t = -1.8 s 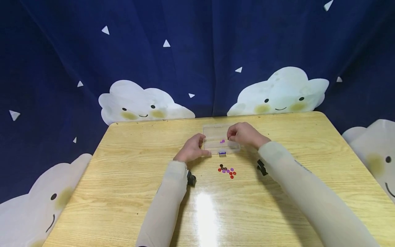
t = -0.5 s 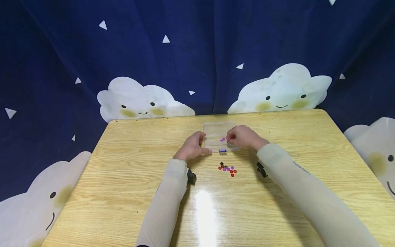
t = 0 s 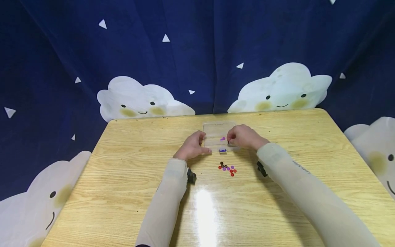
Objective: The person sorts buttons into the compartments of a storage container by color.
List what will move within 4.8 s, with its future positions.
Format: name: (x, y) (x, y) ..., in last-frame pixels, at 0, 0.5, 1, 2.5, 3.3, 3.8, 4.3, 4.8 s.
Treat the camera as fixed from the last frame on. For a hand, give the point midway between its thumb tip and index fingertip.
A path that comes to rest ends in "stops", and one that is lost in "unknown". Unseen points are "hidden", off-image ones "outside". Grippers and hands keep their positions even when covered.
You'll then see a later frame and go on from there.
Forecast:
right hand: (231, 142) (230, 141) (230, 143) (222, 166) stops

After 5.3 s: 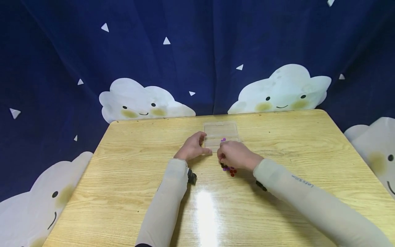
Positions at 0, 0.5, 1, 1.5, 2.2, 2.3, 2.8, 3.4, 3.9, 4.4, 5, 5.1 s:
right hand: (223, 162) (224, 155) (224, 148) (224, 145) (221, 144) (220, 144) (220, 145) (217, 144) (218, 148) (221, 155) (222, 161) (223, 162)

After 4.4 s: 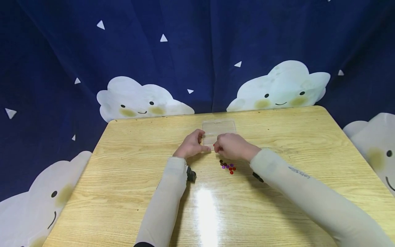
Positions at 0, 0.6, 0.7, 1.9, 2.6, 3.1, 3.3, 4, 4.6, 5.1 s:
dark brown button: (221, 161) (221, 161) (221, 161) (220, 161) (220, 161) (220, 161) (220, 161) (222, 152) (229, 144) (235, 139)
right hand: (220, 153) (221, 159) (221, 160) (222, 162) (221, 162) (222, 162) (222, 162) (225, 154) (232, 145) (237, 139)

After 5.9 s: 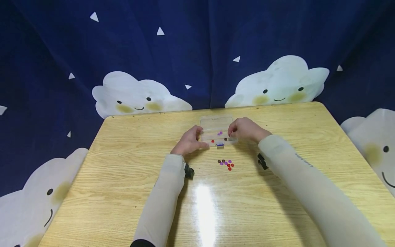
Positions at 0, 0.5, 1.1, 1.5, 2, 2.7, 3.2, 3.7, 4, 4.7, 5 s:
right hand: (232, 136) (231, 136) (232, 136) (232, 137) (227, 144) (223, 154) (224, 160) stops

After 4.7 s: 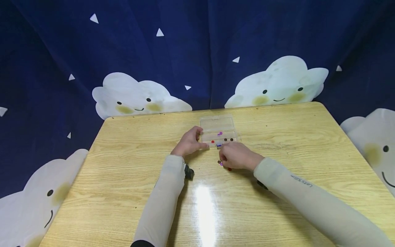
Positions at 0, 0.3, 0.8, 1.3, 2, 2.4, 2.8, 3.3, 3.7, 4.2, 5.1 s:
dark brown button: hidden hidden hidden (223, 151) (229, 138) (228, 137) (228, 139) (229, 140) (229, 140) (229, 140) hidden
right hand: (226, 163) (225, 163) (225, 161) (226, 154) (231, 137) (230, 137) (230, 138) (231, 138) (230, 138) (230, 138) (220, 147)

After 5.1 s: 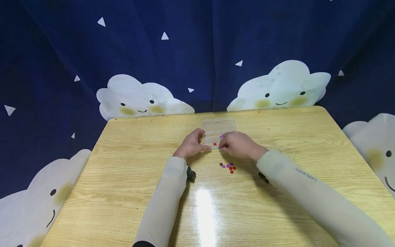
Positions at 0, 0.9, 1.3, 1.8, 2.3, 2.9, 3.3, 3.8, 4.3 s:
dark brown button: (221, 164) (221, 164) hidden hidden hidden (219, 164) (219, 164) (224, 154) (231, 143)
right hand: (222, 149) (223, 163) (224, 166) (223, 165) (223, 165) (221, 165) (221, 165) (226, 154) (233, 142)

